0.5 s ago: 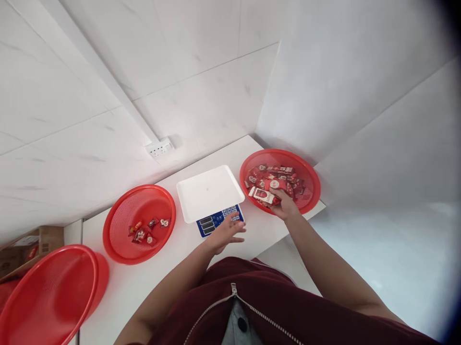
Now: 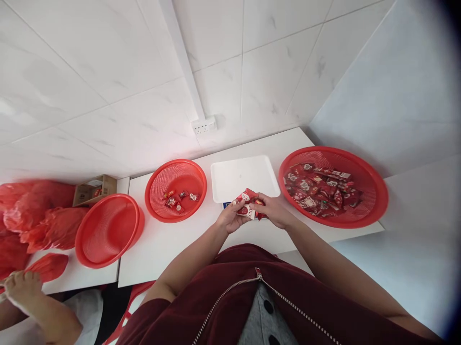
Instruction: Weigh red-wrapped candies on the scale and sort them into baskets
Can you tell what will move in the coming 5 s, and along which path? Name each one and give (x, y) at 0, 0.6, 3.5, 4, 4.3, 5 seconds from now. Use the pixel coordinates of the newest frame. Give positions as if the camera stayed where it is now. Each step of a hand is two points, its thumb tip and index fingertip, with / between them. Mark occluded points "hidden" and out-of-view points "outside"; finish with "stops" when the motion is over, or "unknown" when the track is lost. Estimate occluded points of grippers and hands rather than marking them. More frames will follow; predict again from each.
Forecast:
white and red candy packet: (249, 212) (220, 219) (227, 224) (230, 224) (227, 226) (226, 223)
dark red candy packet: hidden hidden hidden hidden (264, 183) (243, 175)
left hand: (245, 200)/(248, 200) (217, 212)/(219, 211) (234, 215)/(235, 214) (236, 215)/(236, 214) (230, 216)/(229, 216) (227, 224)/(222, 219)
right hand: (249, 205)/(247, 199) (252, 184)/(254, 175) (326, 209)/(327, 204) (314, 192)/(314, 186) (258, 186)/(260, 182) (236, 192)/(237, 181)

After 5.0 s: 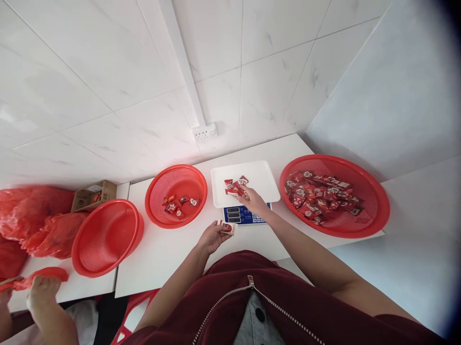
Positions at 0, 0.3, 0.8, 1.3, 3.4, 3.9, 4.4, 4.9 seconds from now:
red plastic basket: (176, 196) (176, 196) (176, 196) (176, 196) hidden (82, 263) stops
red plastic basket: (107, 238) (107, 238) (107, 238) (107, 238) (107, 238) (152, 253) (173, 214) (183, 213)
white and red candy packet: (227, 228) (231, 226) (242, 206) (237, 187) stops
right hand: (237, 196)/(238, 186) (236, 225)/(234, 223) (243, 210)/(244, 213) (247, 230)/(250, 234) (265, 245)/(268, 248) (268, 245)/(268, 248) (253, 216)/(252, 218) (250, 196)/(250, 192)

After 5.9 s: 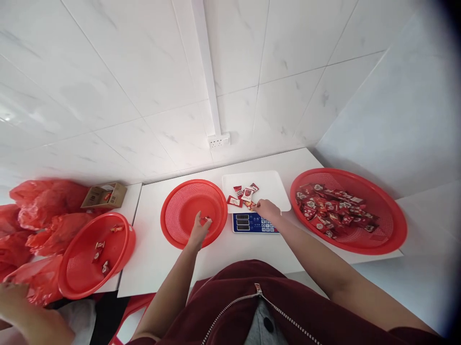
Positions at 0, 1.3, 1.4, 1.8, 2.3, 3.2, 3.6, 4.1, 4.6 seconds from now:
white and red candy packet: (247, 194) (247, 194) (247, 194) (247, 194) (247, 194) (247, 194) (252, 199) (219, 199) (191, 206)
red-edged white candy packet: (234, 201) (236, 204) (236, 205) (234, 201) (175, 212) stops
orange and gold candy: (251, 205) (201, 206) stops
small red candy: (238, 189) (238, 189) (238, 189) (238, 189) (234, 194) (214, 204) (190, 218) (190, 218) hidden
left hand: (211, 217)/(202, 211) (220, 239)/(218, 226) (218, 239)/(218, 226) (218, 238)/(218, 226) (216, 240)/(217, 226) stops
right hand: (253, 206)/(256, 207) (241, 204)/(241, 207) (239, 204)/(241, 207) (233, 201)/(234, 205) (242, 198)/(239, 197) (229, 200)/(231, 191) (252, 203)/(253, 192) (231, 194)/(232, 187) (253, 198)/(247, 192)

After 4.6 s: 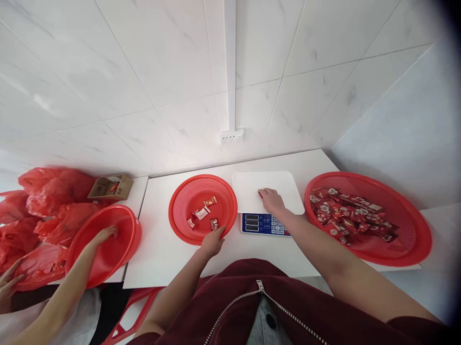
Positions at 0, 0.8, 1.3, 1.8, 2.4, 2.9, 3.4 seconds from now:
red plastic basket: (203, 209) (188, 195) stops
red candy with gold label: hidden hidden hidden (346, 211) (346, 216) (293, 224) (259, 223)
left hand: (223, 240)/(225, 227) (206, 218)/(203, 206) (247, 218)/(237, 201) (266, 222)/(255, 203) (376, 224)/(361, 218) (308, 221)/(306, 222) (258, 215)/(262, 216)

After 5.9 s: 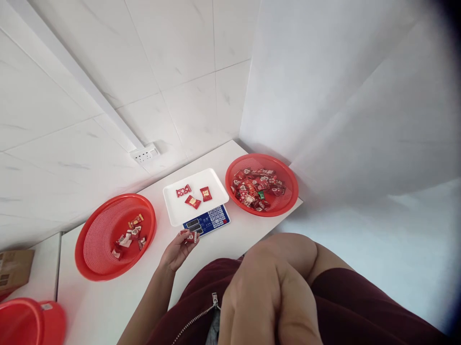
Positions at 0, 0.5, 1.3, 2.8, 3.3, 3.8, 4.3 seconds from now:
small dark red candy: (191, 237) (190, 235) (193, 231) (181, 244) (186, 209) (180, 211) (180, 211)
red candy with white circle: hidden hidden hidden hidden (263, 190) (223, 225) (211, 227)
left hand: (189, 234)/(188, 232) (190, 234)/(189, 229) (192, 229)/(192, 225) (178, 241)/(176, 238) (183, 212)/(174, 210) (216, 229)/(216, 221) (207, 224)/(207, 227)

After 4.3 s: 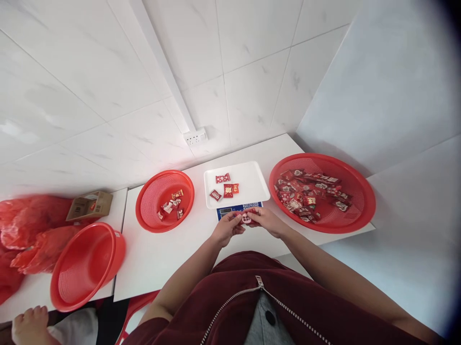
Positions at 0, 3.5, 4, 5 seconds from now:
red candy with white circle: (246, 218) (241, 197) stops
left hand: (243, 214)/(242, 216) (265, 230)/(259, 229) (260, 235)/(253, 235) (269, 222)/(262, 222)
right hand: (245, 213)/(243, 213) (300, 198)/(296, 193) (295, 190)/(290, 183) (320, 183)/(316, 174)

